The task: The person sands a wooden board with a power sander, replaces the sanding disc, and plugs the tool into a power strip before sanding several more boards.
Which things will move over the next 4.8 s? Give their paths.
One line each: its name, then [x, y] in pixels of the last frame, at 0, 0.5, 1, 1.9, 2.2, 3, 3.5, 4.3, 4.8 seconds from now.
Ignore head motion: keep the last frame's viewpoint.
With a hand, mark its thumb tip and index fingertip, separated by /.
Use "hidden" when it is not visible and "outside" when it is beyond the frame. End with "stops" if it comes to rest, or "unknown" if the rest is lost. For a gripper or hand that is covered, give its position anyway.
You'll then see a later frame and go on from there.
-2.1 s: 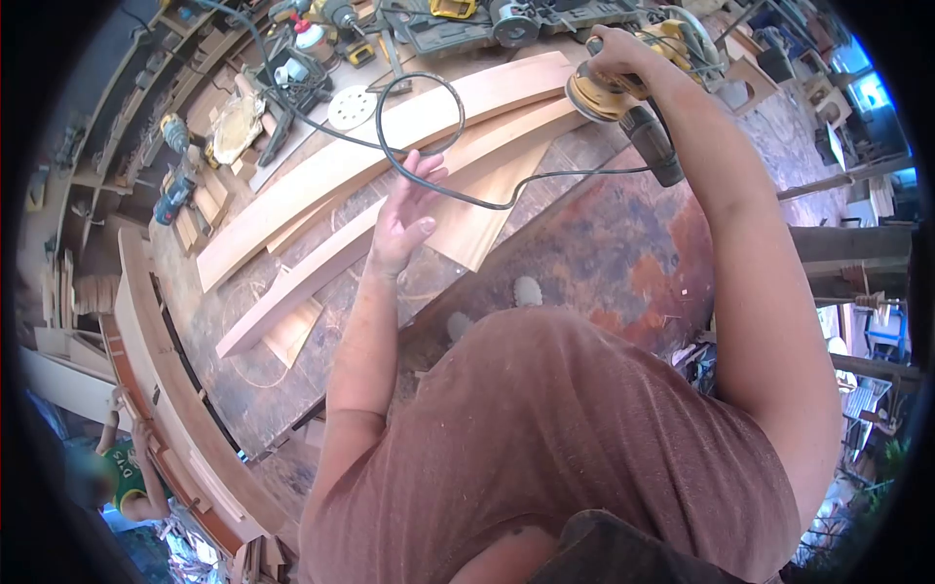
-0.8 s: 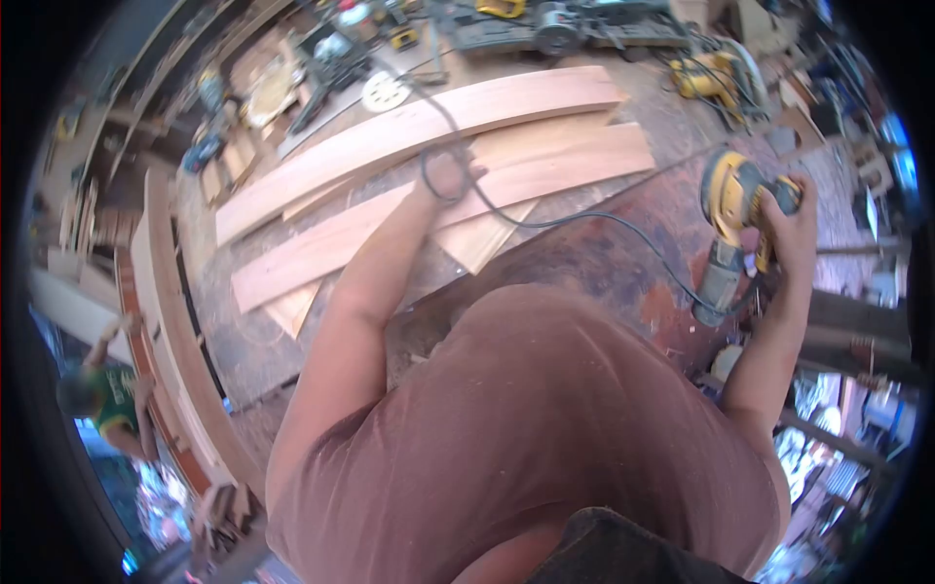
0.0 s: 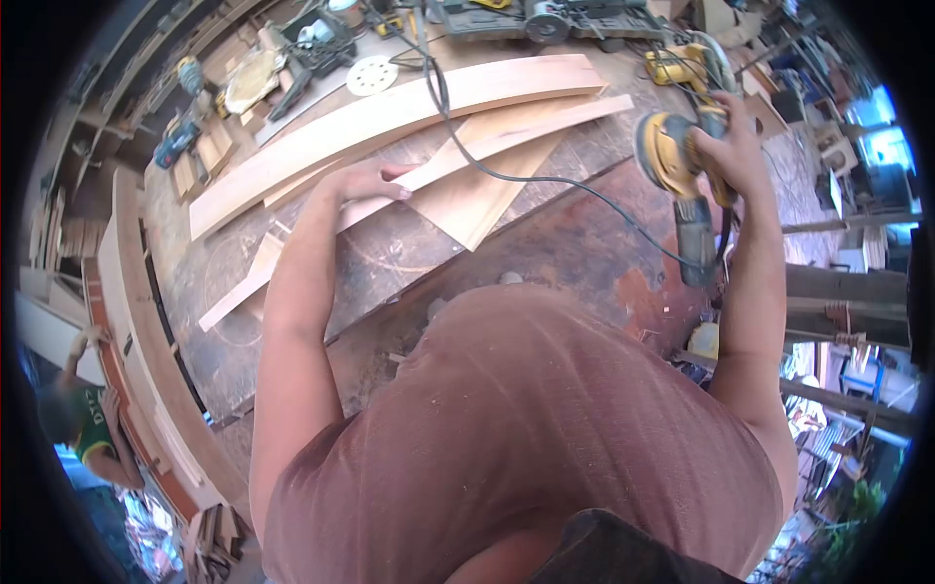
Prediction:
yellow and black orbital sander: [684, 168] [621, 111] [547, 112] [222, 290] [202, 301] [203, 299] [209, 292] [210, 292] [201, 304]
long curved wooden board: [402, 184] [395, 177] [367, 190] [367, 190] [367, 190] [367, 190] [367, 190] [353, 205] [330, 220]
black power cord: [460, 146] [435, 134] [378, 148] [168, 377] [159, 406] [168, 409] [242, 302] [250, 297] [230, 318]
left hand: [405, 195]/[420, 169] [425, 160]/[421, 150] [364, 125]/[372, 112] [195, 413]/[175, 352] [189, 442]/[164, 384] [201, 450]/[171, 387] [199, 363]/[205, 345] [210, 318]/[198, 310] [225, 316]/[216, 296]
right hand: [695, 125]/[716, 89] [604, 66]/[612, 31] [514, 83]/[506, 43] [200, 296]/[175, 268] [174, 319]/[154, 292] [176, 309]/[156, 285] [179, 306]/[157, 281] [180, 303]/[159, 277] [167, 314]/[149, 295]

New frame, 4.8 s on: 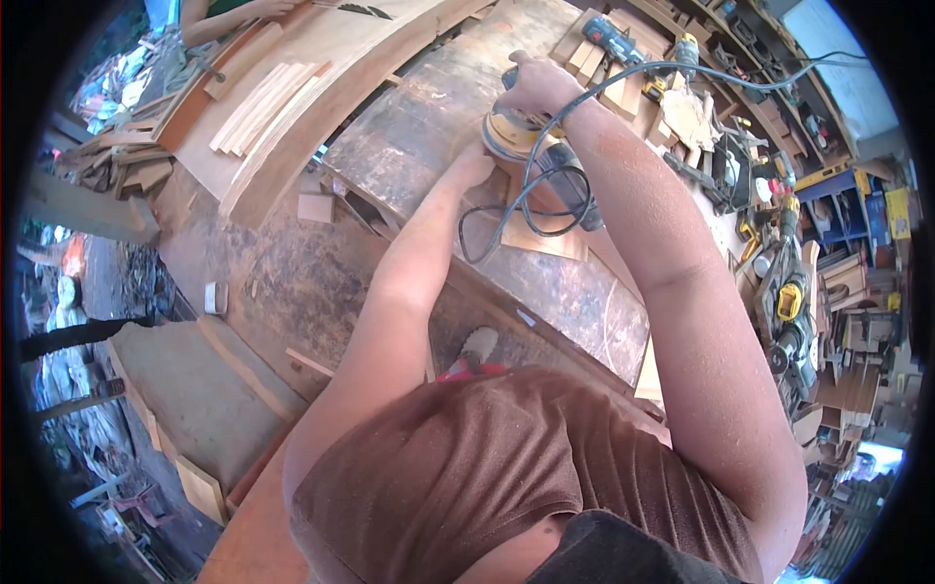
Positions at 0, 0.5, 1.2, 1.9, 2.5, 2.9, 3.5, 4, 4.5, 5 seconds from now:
yellow and black orbital sander: [532, 146] [606, 206] [711, 354] [742, 424] [744, 454] [728, 499] [688, 524] [709, 502] [709, 495] [717, 490]
long curved wooden board: [606, 251] [640, 287] [653, 291] [680, 319] [690, 336] [743, 390] [703, 349] [661, 319] [649, 319] [635, 318]
black power cord: [526, 190] [606, 274] [654, 263] [701, 319] [714, 326] [738, 380] [720, 402] [664, 390] [627, 362] [632, 368]
left hand: [486, 159]/[502, 140] [501, 130]/[503, 119] [513, 120]/[512, 108] [678, 291]/[683, 267] [674, 294]/[675, 274] [735, 404]/[753, 397] [717, 383]/[723, 371] [660, 323]/[667, 315] [651, 316]/[671, 306] [652, 339]/[673, 289]
right hand: [511, 97]/[519, 62] [593, 164]/[604, 124] [726, 322]/[748, 297] [765, 403]/[783, 389] [774, 442]/[787, 443] [742, 497]/[753, 503] [696, 529]/[706, 536] [717, 511]/[730, 514] [722, 504]/[736, 505] [729, 500]/[744, 501]

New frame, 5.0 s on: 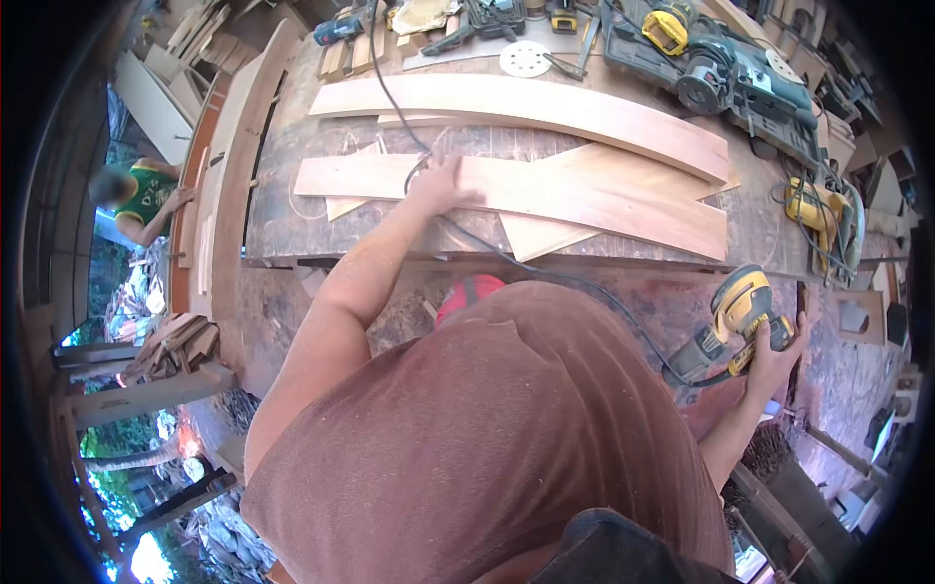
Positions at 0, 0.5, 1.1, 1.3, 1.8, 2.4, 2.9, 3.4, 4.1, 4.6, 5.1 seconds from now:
yellow and black orbital sander: [742, 314] [719, 318] [701, 313] [695, 311] [712, 344] [728, 343] [740, 258] [691, 217] [365, 164] [300, 169] [282, 181]
long curved wooden board: [519, 187] [516, 205] [516, 205] [516, 205] [516, 205] hidden hidden hidden hidden hidden hidden
wide curved wooden board: [533, 102] [529, 110] [524, 109] [525, 114] [518, 133] [540, 181] [537, 190] [490, 187] [275, 192] [362, 180] [341, 188]
black power cord: [465, 234] [446, 178] [448, 180] [448, 181] [439, 173] [479, 201] [470, 215] [391, 228] [286, 213] [305, 193] [285, 198]
left hand: [474, 194]/[455, 140] [478, 107]/[466, 61] [503, 122]/[520, 71] [504, 120]/[523, 72] [480, 143]/[504, 86] [501, 205]/[525, 141] [484, 211]/[511, 148] [385, 198]/[387, 153] [277, 226]/[281, 197] [294, 190]/[296, 183] [292, 200]/[293, 189]

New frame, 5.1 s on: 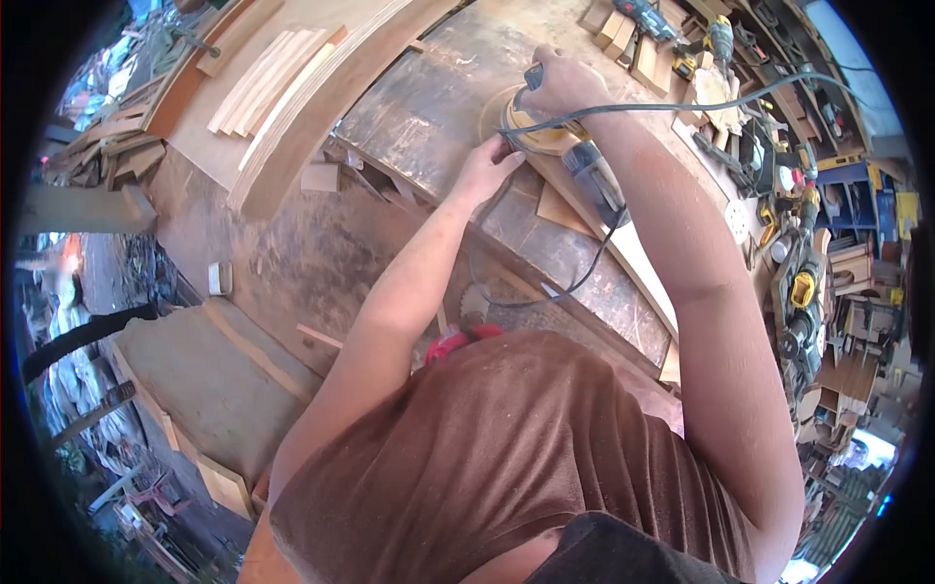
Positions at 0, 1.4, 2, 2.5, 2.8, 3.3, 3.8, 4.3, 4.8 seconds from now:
yellow and black orbital sander: [552, 134] [601, 199] [686, 313] [718, 387] [730, 419] [743, 437] [738, 395] [668, 245] [565, 138]
wide curved wooden board: [606, 219] [634, 253] [668, 277] [691, 317] [697, 330] [702, 339] [688, 304] [607, 237] [607, 237]
black power cord: [504, 134] [503, 154] [581, 175] [640, 258] [669, 292] [684, 314] [661, 304] [579, 274] [478, 234]
left hand: [521, 153]/[522, 135] [515, 133]/[519, 138] [607, 152]/[603, 177] [668, 240]/[655, 256] [692, 279]/[680, 288] [703, 303]/[692, 304] [680, 277]/[665, 293] [603, 235]/[601, 260] [492, 183]/[512, 204]
right hand: [532, 93]/[542, 57] [593, 154]/[602, 127] [699, 285]/[714, 262] [735, 368]/[749, 353] [751, 400]/[766, 389] [763, 422]/[779, 412] [754, 375]/[765, 359] [666, 211]/[675, 182] [546, 96]/[551, 62]

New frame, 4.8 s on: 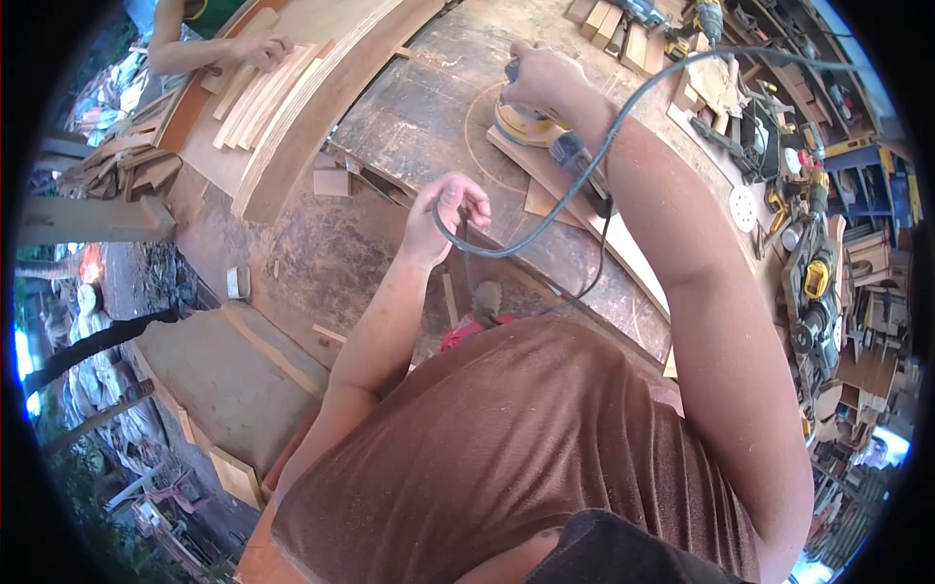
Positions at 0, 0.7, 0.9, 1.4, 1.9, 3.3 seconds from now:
yellow and black orbital sander: [541, 128] [675, 275] [709, 337] [743, 464] [708, 528] [709, 504]
wide curved wooden board: [606, 226] [606, 226] [606, 226] [708, 331] [715, 346] [708, 310]
black power cord: [446, 226] [579, 262] [613, 313] [709, 373] [720, 396] [708, 355]
left hand: [453, 177]/[480, 197] [591, 240]/[588, 266] [635, 280]/[617, 306] [675, 349]/[725, 338] [689, 339]/[723, 318] [720, 299]/[713, 280]
right hand: [515, 89]/[520, 56] [679, 241]/[693, 208] [723, 311]/[739, 286] [756, 460]/[774, 460] [718, 533]/[727, 541] [727, 506]/[737, 508]

